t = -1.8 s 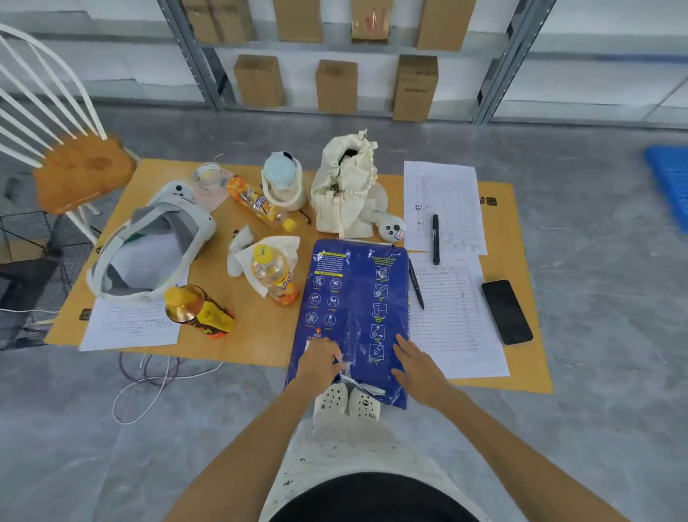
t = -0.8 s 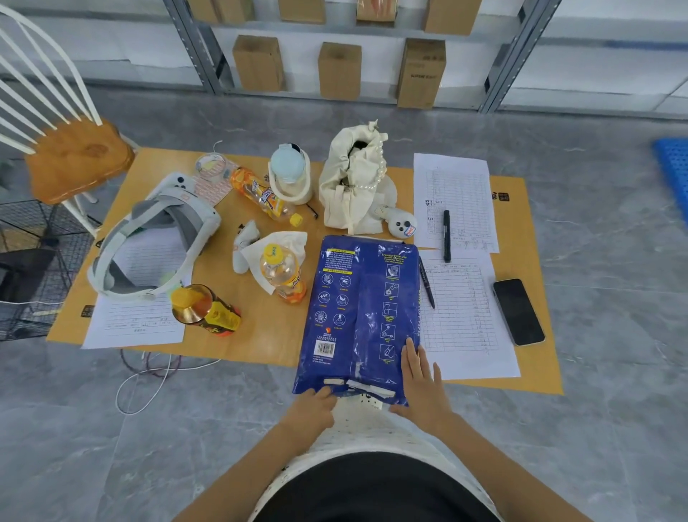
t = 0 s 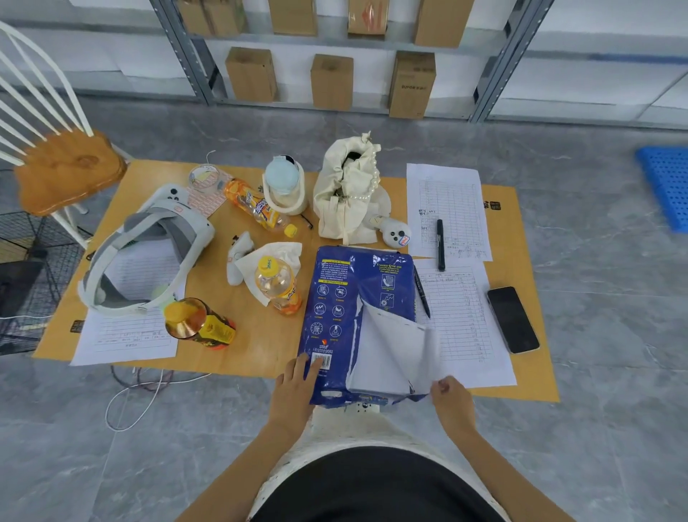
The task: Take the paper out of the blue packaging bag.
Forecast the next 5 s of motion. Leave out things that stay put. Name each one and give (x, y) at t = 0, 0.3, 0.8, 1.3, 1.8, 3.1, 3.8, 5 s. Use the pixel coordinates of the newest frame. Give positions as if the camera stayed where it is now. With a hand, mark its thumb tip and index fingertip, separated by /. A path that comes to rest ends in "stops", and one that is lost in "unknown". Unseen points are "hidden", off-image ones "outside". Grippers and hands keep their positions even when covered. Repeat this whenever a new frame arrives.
blue paper packaging bag: (361, 324) (360, 324) (356, 322) (351, 321) (348, 323) (349, 428) stops
stack of white paper: (376, 366) (376, 366) (376, 366) (376, 366) (376, 366) (361, 354) (367, 325) (392, 224)
left hand: (318, 423)/(316, 372) (300, 365)/(300, 350) (313, 407)/(327, 378) (320, 417)/(327, 379) (317, 414)/(328, 380) (311, 384)/(318, 375) (329, 257)/(321, 261) (346, 226)/(355, 211)
right hand: (435, 383)/(433, 393) (420, 384)/(408, 402) (380, 389)/(376, 361) (383, 435)/(379, 383) (385, 435)/(379, 384) (383, 399)/(379, 367) (405, 322)/(401, 313) (442, 204)/(433, 211)

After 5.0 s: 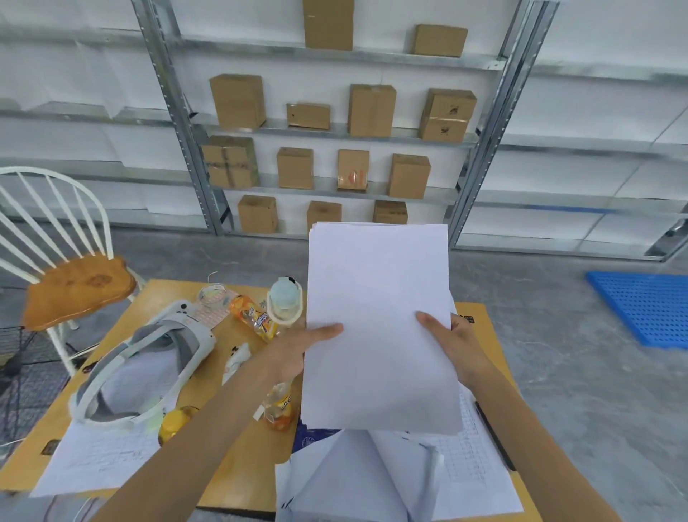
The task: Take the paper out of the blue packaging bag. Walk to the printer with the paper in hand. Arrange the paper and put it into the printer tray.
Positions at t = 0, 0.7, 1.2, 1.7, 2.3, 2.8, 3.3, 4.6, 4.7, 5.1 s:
stack of white paper: (380, 326) (296, 315) outside hidden hidden hidden hidden hidden hidden hidden
left hand: (343, 330)/(350, 318) (255, 318)/(251, 302) outside unknown
right hand: (417, 313)/(411, 319) (332, 283)/(327, 283) (33, 399)/(23, 392) unknown

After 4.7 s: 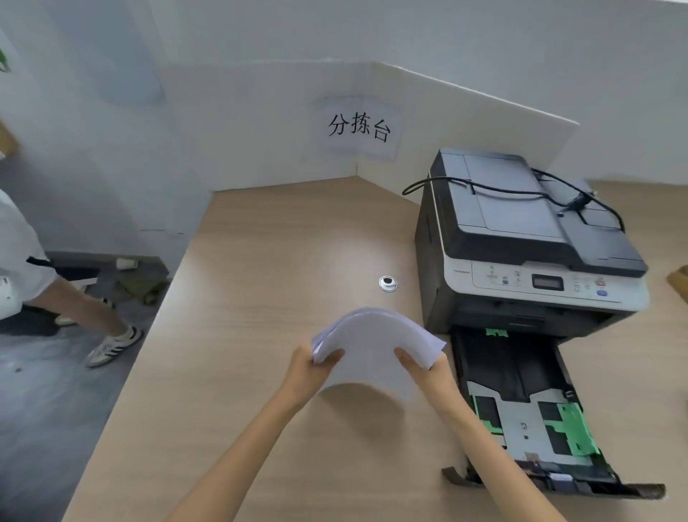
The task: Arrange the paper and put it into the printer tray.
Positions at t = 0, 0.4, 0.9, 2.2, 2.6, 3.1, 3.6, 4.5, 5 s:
stack of white paper: (373, 351) (378, 351) (374, 349) (344, 339) (375, 333) (363, 366) (360, 363) (450, 378) (539, 464)
left hand: (339, 354)/(347, 343) (344, 358)/(340, 361) (345, 347)/(332, 356) (273, 323)/(292, 317) (309, 347)/(311, 340) (309, 385)/(312, 378) (310, 362)/(310, 359) (396, 380)/(408, 368) (471, 442)/(486, 424)
right hand: (397, 352)/(393, 351) (400, 361)/(400, 344) (399, 353)/(397, 345) (421, 326)/(413, 322) (420, 335)/(418, 338) (409, 374)/(405, 367) (408, 358)/(406, 342) (490, 421)/(497, 408) outside

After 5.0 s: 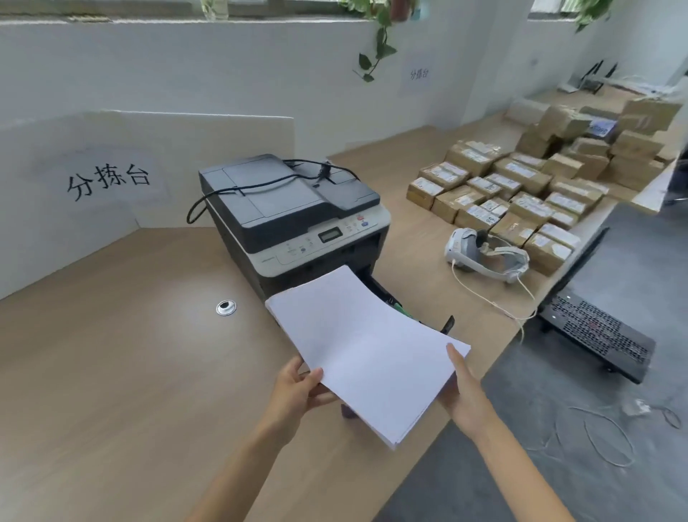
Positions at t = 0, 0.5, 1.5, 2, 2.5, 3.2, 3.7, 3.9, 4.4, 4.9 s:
stack of white paper: (368, 351) (459, 340) (396, 316) (377, 313) (372, 320) (369, 324) stops
left hand: (323, 372)/(328, 352) (418, 349)/(421, 333) (354, 325)/(364, 331) (342, 330)/(352, 331) (335, 332)/(333, 334) (332, 335)/(331, 347) (329, 326)/(337, 325) (330, 328)/(336, 333) (330, 328)/(332, 340) (341, 363)/(339, 353)
right hand: (443, 344)/(424, 344) (509, 309)/(490, 329) (422, 298)/(416, 303) (401, 296)/(409, 301) (399, 304)/(396, 310) (395, 306)/(390, 307) (394, 306)/(391, 306) (393, 304)/(389, 307) (397, 304)/(387, 309) (423, 313)/(411, 310)

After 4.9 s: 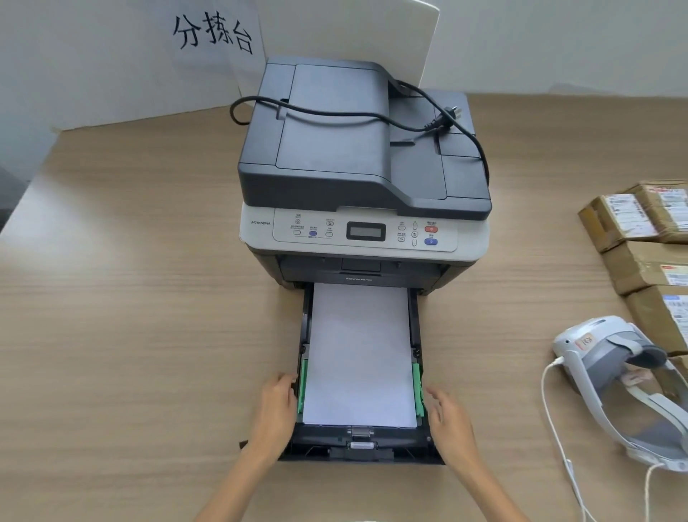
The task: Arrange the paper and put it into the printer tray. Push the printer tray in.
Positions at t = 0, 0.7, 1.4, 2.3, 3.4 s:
stack of white paper: (360, 354) (360, 354) (360, 354) (359, 291) hidden
black printer paper tray: (360, 382) (360, 381) (358, 379) (358, 304) (354, 291)
left hand: (284, 389)/(297, 373) (286, 415)/(298, 383) (253, 416)/(249, 406) (282, 317)/(255, 289) (273, 289)/(264, 269)
right hand: (434, 407)/(426, 387) (423, 425)/(424, 400) (449, 431)/(450, 438) (422, 317)/(444, 293) (426, 299)/(438, 289)

